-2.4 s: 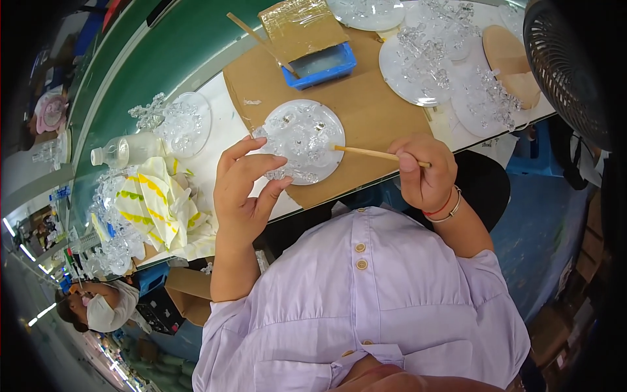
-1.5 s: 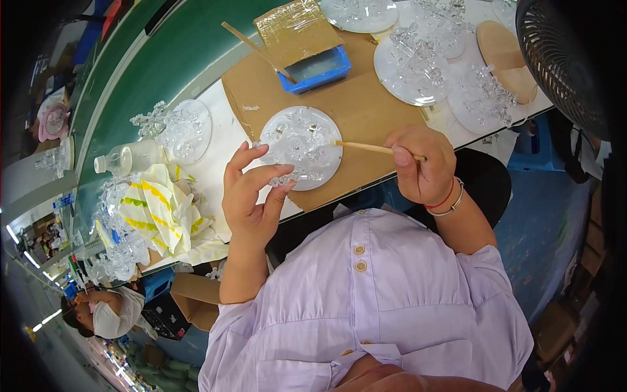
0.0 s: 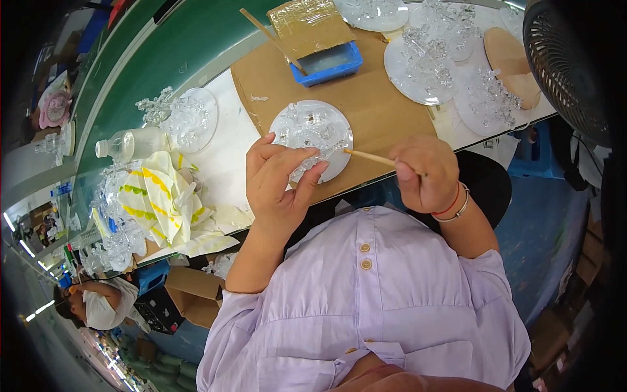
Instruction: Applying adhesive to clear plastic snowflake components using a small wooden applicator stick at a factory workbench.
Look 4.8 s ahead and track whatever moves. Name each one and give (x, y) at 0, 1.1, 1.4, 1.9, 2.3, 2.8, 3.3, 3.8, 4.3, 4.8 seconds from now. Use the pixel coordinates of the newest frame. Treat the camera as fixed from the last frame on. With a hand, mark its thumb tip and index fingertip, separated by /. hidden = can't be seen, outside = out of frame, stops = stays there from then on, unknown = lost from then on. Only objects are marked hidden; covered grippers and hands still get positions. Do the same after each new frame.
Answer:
clear cross ornament on white round base: (311, 140) (307, 137) (292, 132) (290, 131) (291, 131) (293, 132) stops
wooden brush with green end: (382, 160) (413, 67) (368, 47) (385, 55) (379, 132) (367, 131) (363, 132) (354, 156) (346, 170) (366, 142)
left hand: (322, 164)/(313, 151) (323, 173)/(301, 150) (308, 169)/(282, 146) (299, 178)/(267, 142) (304, 170)/(282, 145) (303, 175)/(281, 150) (301, 180)/(272, 143) (281, 171)/(269, 148) (276, 165)/(273, 153) (278, 165)/(273, 155)
right hand: (393, 165)/(399, 162) (449, 72)/(449, 62) (378, 40)/(382, 36) (413, 56)/(412, 50) (411, 144)/(409, 131) (385, 141)/(386, 134) (384, 134)/(383, 130) (377, 161)/(377, 157) (369, 179)/(367, 178) (386, 145)/(386, 140)

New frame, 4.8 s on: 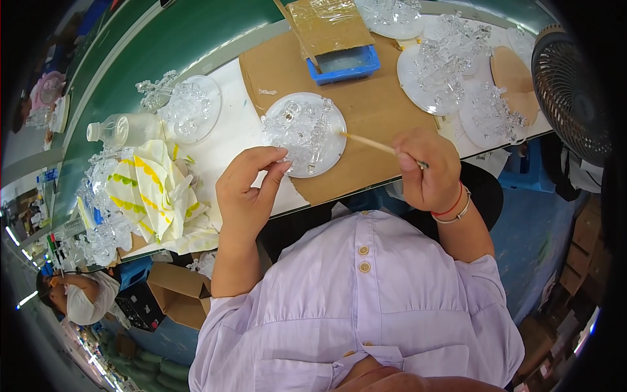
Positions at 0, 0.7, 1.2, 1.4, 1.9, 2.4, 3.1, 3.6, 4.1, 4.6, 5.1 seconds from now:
clear cross ornament on white round base: (305, 134) (322, 137) (327, 139) (331, 138) (337, 142) (339, 145) (343, 147) (350, 148) (350, 150) (354, 154) (194, 48)
wooden brush with green end: (382, 147) (376, 175) (395, 153) (398, 147) (401, 160) (398, 177) (408, 161) (409, 170) (408, 174) (446, 149) (475, 161)
left hand: (284, 163)/(281, 152) (314, 167)/(311, 157) (321, 168)/(314, 161) (324, 167)/(317, 162) (331, 169)/(323, 163) (335, 170)/(326, 165) (335, 170)/(335, 164) (348, 164)/(348, 160) (348, 165)/(345, 161) (329, 128)/(338, 103) (121, 39)/(111, 32)
right hand: (401, 151)/(402, 147) (391, 186)/(392, 185) (410, 159)/(413, 155) (416, 153)/(417, 149) (418, 164)/(419, 163) (411, 181)/(413, 179) (420, 168)/(421, 166) (422, 177)/(425, 175) (421, 177)/(422, 176) (470, 168)/(467, 158) (495, 239)/(500, 211)

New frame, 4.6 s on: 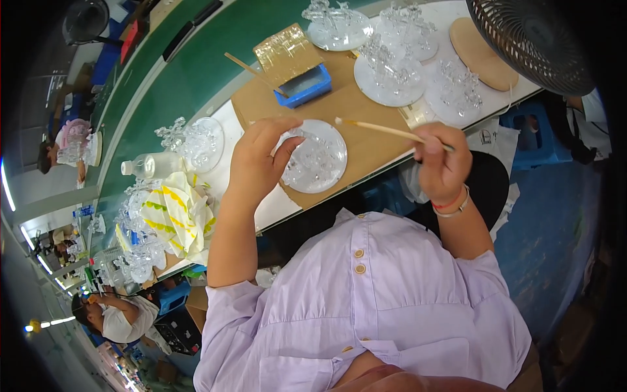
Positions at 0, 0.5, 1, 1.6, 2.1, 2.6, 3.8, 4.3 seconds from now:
clear cross ornament on white round base: (312, 156) (190, 101) (219, 50) (243, 14) stops
clear cross ornament on white round base: (389, 74) (389, 74) (389, 74) (389, 74) (395, 80) (335, 180) (295, 153) (295, 152)
wooden brush with green end: (394, 132) (420, 135) (401, 135) (416, 157) (497, 156) (437, 127) (307, 51) (305, 50)
left hand: (295, 140)/(292, 120) (137, 101)/(129, 96) (194, 39)/(180, 30) (232, 150)/(227, 139) (394, 54)/(370, 45) (306, 167)/(299, 156) (257, 143)/(252, 135) (264, 148)/(260, 141)
right hand: (423, 143)/(419, 135) (469, 207)/(466, 176) (442, 204)/(441, 179) (435, 234)/(440, 211) (502, 247)/(510, 223) (479, 206)/(476, 172) (297, 24)/(316, 26) (294, 26)/(312, 26)

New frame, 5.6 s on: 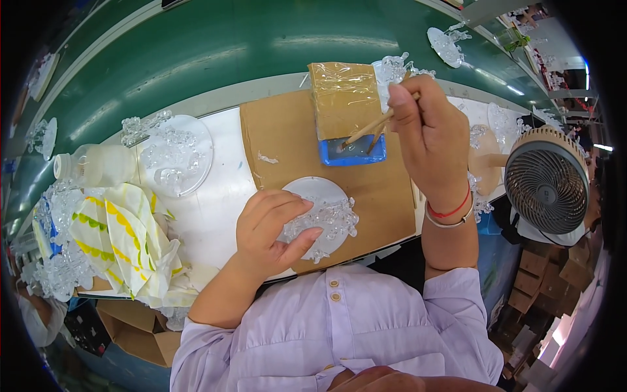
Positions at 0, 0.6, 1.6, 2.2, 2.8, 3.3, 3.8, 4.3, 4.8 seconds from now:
clear cross ornament on white round base: (316, 218) (315, 224) (320, 221) (322, 225) (320, 230) (319, 231) (319, 231) (320, 229) (316, 226)
plain wooden brush: (380, 121) (429, 158) (358, 263) (356, 257) (358, 234) (356, 230) (356, 243) (332, 238) (315, 241)
left hand: (315, 227)/(306, 205) (299, 204)/(299, 197) (285, 187)/(277, 177) (290, 191)/(280, 181) (304, 194)/(296, 185) (305, 194)/(297, 185) (306, 193)/(298, 186) stops
right hand: (390, 89)/(398, 101) (495, 171)/(478, 164) (378, 292)/(381, 280) (364, 271)/(368, 267) (358, 234)/(366, 232) (350, 223)/(360, 224) (366, 250)/(369, 242) (325, 243)/(338, 237) (309, 253)/(319, 251)

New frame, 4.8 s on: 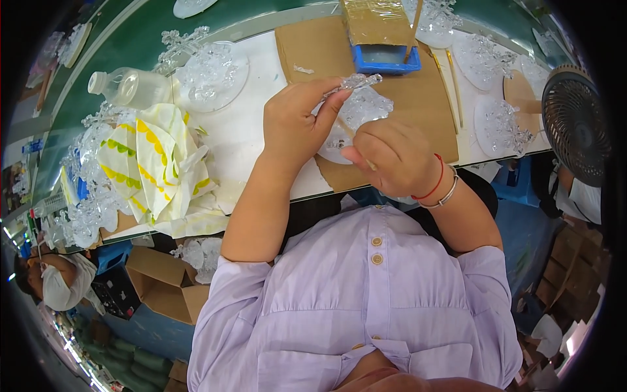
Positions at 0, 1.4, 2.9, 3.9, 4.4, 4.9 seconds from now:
clear cross ornament on white round base: (194, 6) outside (284, 35) stops
plain wooden brush: (353, 137) (383, 98) (385, 109) (418, 115) (435, 121) (437, 123)
left hand: (345, 93)/(338, 84) outside (348, 95)/(349, 79) (341, 97)/(343, 85) (334, 101)/(333, 86) (319, 99)/(316, 85)
right hand: (346, 150)/(357, 142) (380, 97)/(389, 94) (371, 108)/(385, 103) (414, 109)/(429, 112) (437, 121)/(444, 120) (443, 125)/(447, 122)

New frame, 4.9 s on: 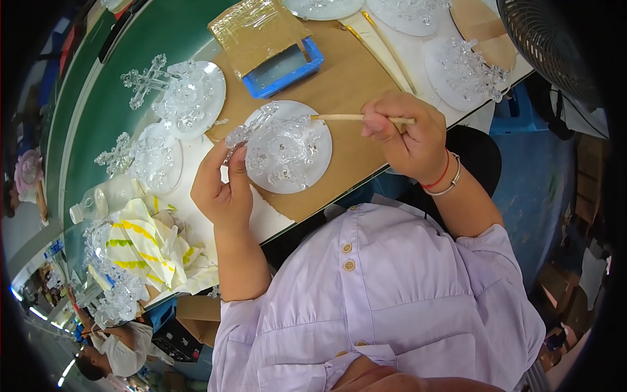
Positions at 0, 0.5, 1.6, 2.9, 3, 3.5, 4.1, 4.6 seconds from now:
clear cross ornament on white round base: (286, 146) (285, 146) (284, 150) (292, 158) (290, 159) (297, 156) (296, 162) (299, 169)
plain wooden brush: (362, 118) (379, 131) (389, 166) (387, 170) (390, 160) (387, 159) (387, 160) (384, 191)
left hand: (239, 148)/(229, 138) (236, 148)/(228, 138) (236, 153)/(223, 145) (238, 168)/(223, 144) (239, 171)/(225, 148) (243, 175)/(224, 153) (252, 185)/(225, 167) (261, 197)/(254, 178)
right hand: (371, 117)/(375, 111) (394, 133)/(395, 128) (406, 167)/(407, 163) (399, 171)/(403, 167) (403, 160)/(407, 155) (398, 161)/(403, 158) (398, 159)/(403, 158) (394, 193)/(399, 189)

